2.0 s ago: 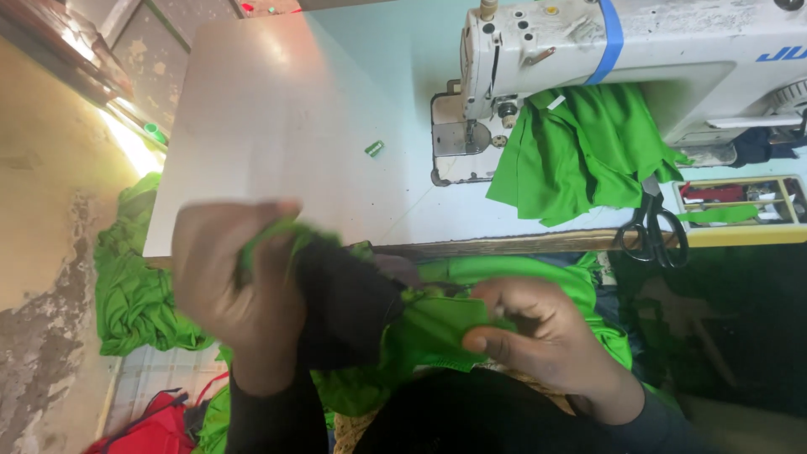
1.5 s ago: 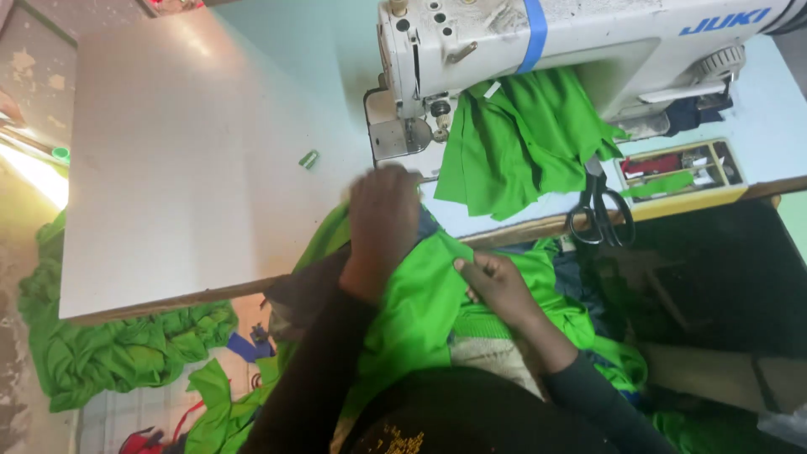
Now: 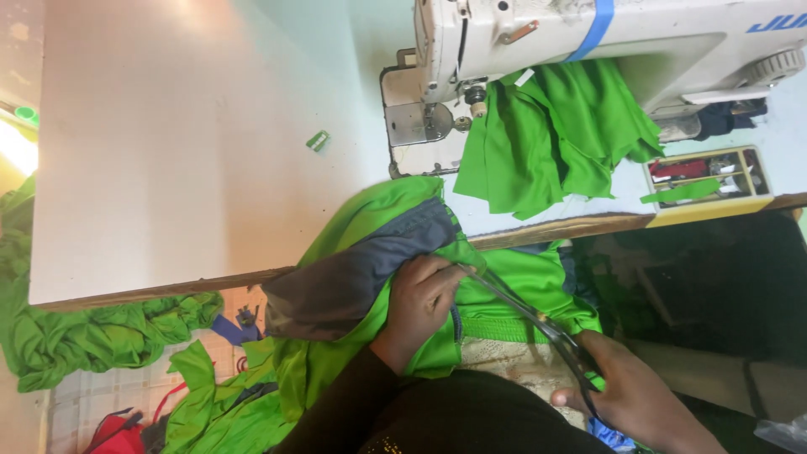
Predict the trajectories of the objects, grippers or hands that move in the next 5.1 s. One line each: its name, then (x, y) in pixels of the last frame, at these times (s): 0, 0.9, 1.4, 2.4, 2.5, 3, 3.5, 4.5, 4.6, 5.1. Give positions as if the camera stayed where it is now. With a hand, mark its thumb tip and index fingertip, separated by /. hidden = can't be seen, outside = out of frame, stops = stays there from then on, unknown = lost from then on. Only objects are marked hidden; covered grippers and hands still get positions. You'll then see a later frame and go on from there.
green shorts with dark grey panels: (372, 284) (363, 292) (364, 285) (398, 296) (397, 305) (379, 303) (389, 292) (388, 255) (382, 244) (398, 304)
black-handled scissors: (545, 325) (508, 307) (501, 315) (637, 237) (644, 223) (618, 188) stops
green fabric piece with white label: (502, 146) (502, 146) (502, 146) (502, 146) (502, 146) (502, 146) (502, 146) (502, 146) (527, 130) (528, 205)
left hand: (454, 275)/(472, 269) (456, 290)/(476, 291) (461, 304)/(473, 306) (453, 313)/(454, 301) (457, 329)/(451, 308) (446, 353)/(428, 331) (327, 344)/(334, 333) (398, 152)/(391, 140) (432, 184)/(421, 155) (556, 290)/(540, 206)
right hand: (551, 388)/(573, 337) (503, 359)/(521, 346) (492, 346)/(496, 354) (636, 290)/(640, 305) (639, 257)/(652, 264) (481, 266)/(495, 291) (507, 242)/(492, 242) (534, 205)/(545, 185) (535, 182)/(539, 176) (542, 247)/(529, 249)

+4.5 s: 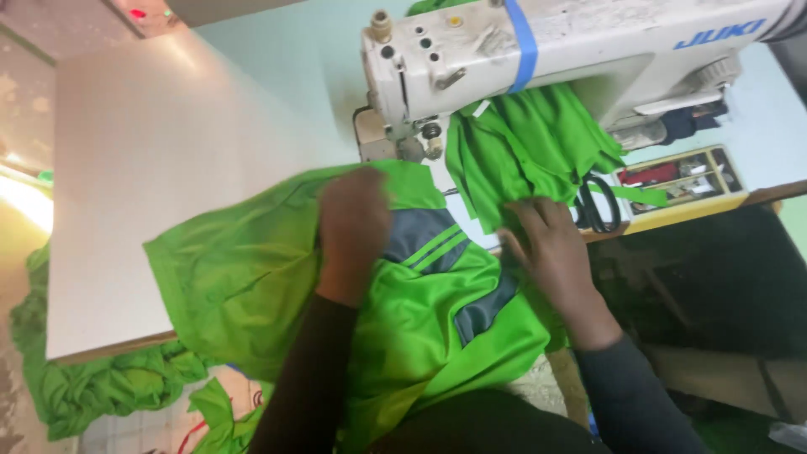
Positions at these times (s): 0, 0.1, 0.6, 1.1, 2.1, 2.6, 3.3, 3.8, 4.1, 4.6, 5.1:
green shorts with dark grey panels: (366, 290) (353, 282) (319, 352) (319, 352) (319, 352) (318, 273) (340, 236) (340, 233) (334, 252) (357, 301) (306, 344)
green fabric piece with white label: (492, 166) (488, 161) (480, 226) (272, 388) (407, 254) (420, 255) (407, 255) (403, 253) (406, 253) (379, 224) (380, 241)
left hand: (374, 190)/(366, 179) (406, 218)/(393, 193) (510, 316)/(483, 239) (230, 443)/(230, 369) (383, 166)/(378, 159) (406, 184)/(394, 182) (414, 180)/(395, 156) (412, 174)/(388, 138) (413, 184)/(391, 152) (359, 300)/(362, 254) (392, 316)/(393, 296)
right hand: (504, 230)/(511, 210) (503, 207)/(506, 202) (495, 275)/(486, 278) (487, 183)/(470, 164) (429, 286)/(425, 282) (451, 280)/(447, 247) (637, 124)/(643, 98) (626, 146)/(616, 130) (633, 136)/(631, 119) (504, 288)/(504, 285) (506, 344)/(504, 353)

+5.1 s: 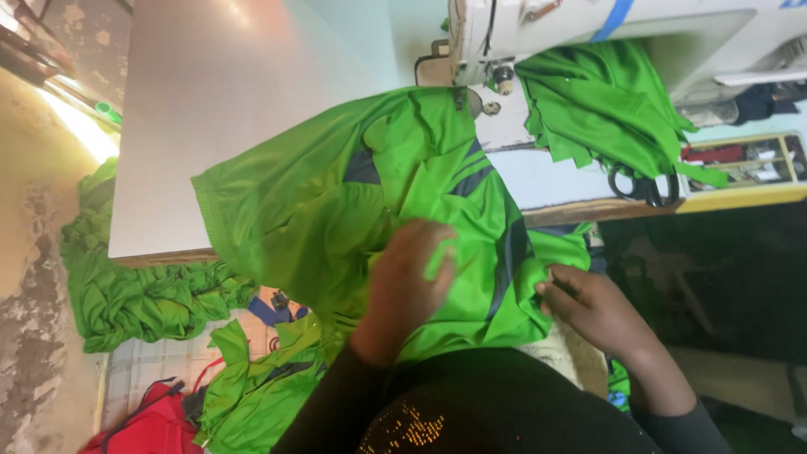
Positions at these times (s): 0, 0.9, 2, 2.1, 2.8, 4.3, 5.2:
green shorts with dark grey panels: (385, 221) (412, 241) (306, 249) (308, 227) (257, 109) (384, 112) (370, 24)
green fabric piece with white label: (422, 189) (406, 181) (350, 212) (319, 193) (357, 147) (459, 180) (439, 108)
left hand: (435, 250)/(439, 229) (356, 241)/(363, 226) (361, 277)/(366, 277) (316, 249)/(314, 248) (331, 226)/(338, 230) (463, 150)/(463, 119) (453, 170)/(461, 148)
right hand: (543, 293)/(539, 302) (543, 256)/(548, 268) (473, 328)/(479, 253) (429, 322)/(442, 283) (413, 212)/(417, 184) (489, 225)/(480, 219) (479, 162)/(469, 158)

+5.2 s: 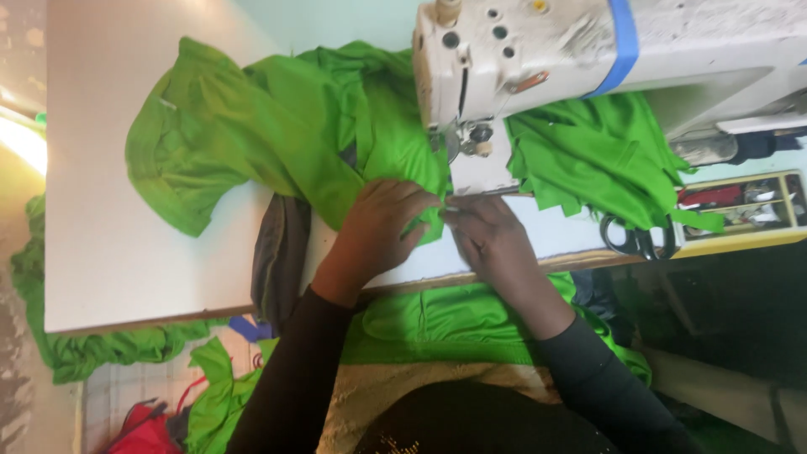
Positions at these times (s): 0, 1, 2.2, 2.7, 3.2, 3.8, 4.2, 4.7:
green shorts with dark grey panels: (303, 139) (303, 140) (283, 126) (278, 131) (199, 118) (159, 153) (324, 308) (351, 341)
green fabric piece with white label: (410, 164) (414, 166) (395, 97) (390, 96) (295, 56) (243, 76) (432, 294) (442, 329)
left hand: (428, 230)/(436, 208) (436, 240)/(442, 239) (416, 113)/(413, 100) (398, 122)/(392, 109) (279, 77)/(269, 71) (255, 111)/(249, 108) (425, 334)/(409, 327) (394, 297)/(375, 297)
right hand: (456, 227)/(444, 222) (548, 225)/(546, 206) unknown

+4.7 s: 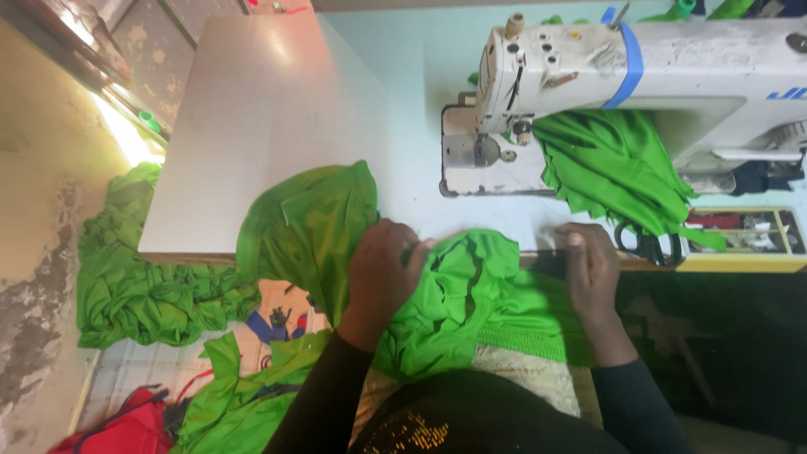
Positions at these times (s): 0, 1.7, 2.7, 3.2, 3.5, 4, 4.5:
green shorts with dark grey panels: (391, 277) (423, 328) (427, 343) (435, 332) (416, 325) (433, 308) (437, 297)
green fabric piece with white label: (469, 277) hidden hidden hidden (442, 279) (454, 253) (453, 243)
left hand: (433, 245)/(416, 243) (476, 301)/(488, 279) (496, 304)/(480, 283) (465, 256)/(466, 239) (430, 211)/(423, 209) (436, 200)/(427, 195) (434, 178)/(427, 178)
right hand: (567, 231)/(552, 227) (501, 313)/(501, 311) (504, 283)/(498, 279) (487, 287)/(485, 277) (452, 337)/(443, 325) (451, 242)/(451, 220) (447, 303)/(453, 280)

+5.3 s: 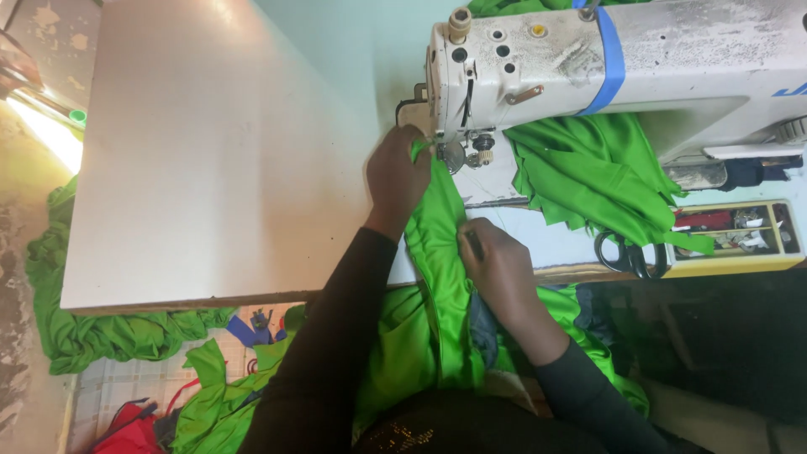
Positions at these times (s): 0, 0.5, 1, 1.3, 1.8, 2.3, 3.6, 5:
green shorts with dark grey panels: (435, 309) (428, 296) (407, 300) (394, 305) (408, 332) (419, 332) (426, 317) (411, 313)
green fabric piece with white label: (439, 227) (431, 217) (415, 212) (412, 204) (429, 216) (439, 225) (435, 229) hidden
left hand: (427, 152)/(420, 141) (433, 118)/(431, 111) (412, 148)/(388, 125) (382, 241)/(377, 229) (443, 251)/(413, 218) (423, 249)/(432, 247) (417, 219)/(428, 209) (446, 318)/(408, 295)
right hand: (460, 240)/(463, 232) (451, 218)/(454, 214) (426, 278)/(429, 260) (407, 312)/(395, 297) (412, 316)/(393, 310) (403, 336)/(398, 312) (443, 322)/(422, 306) (441, 341)/(438, 322)

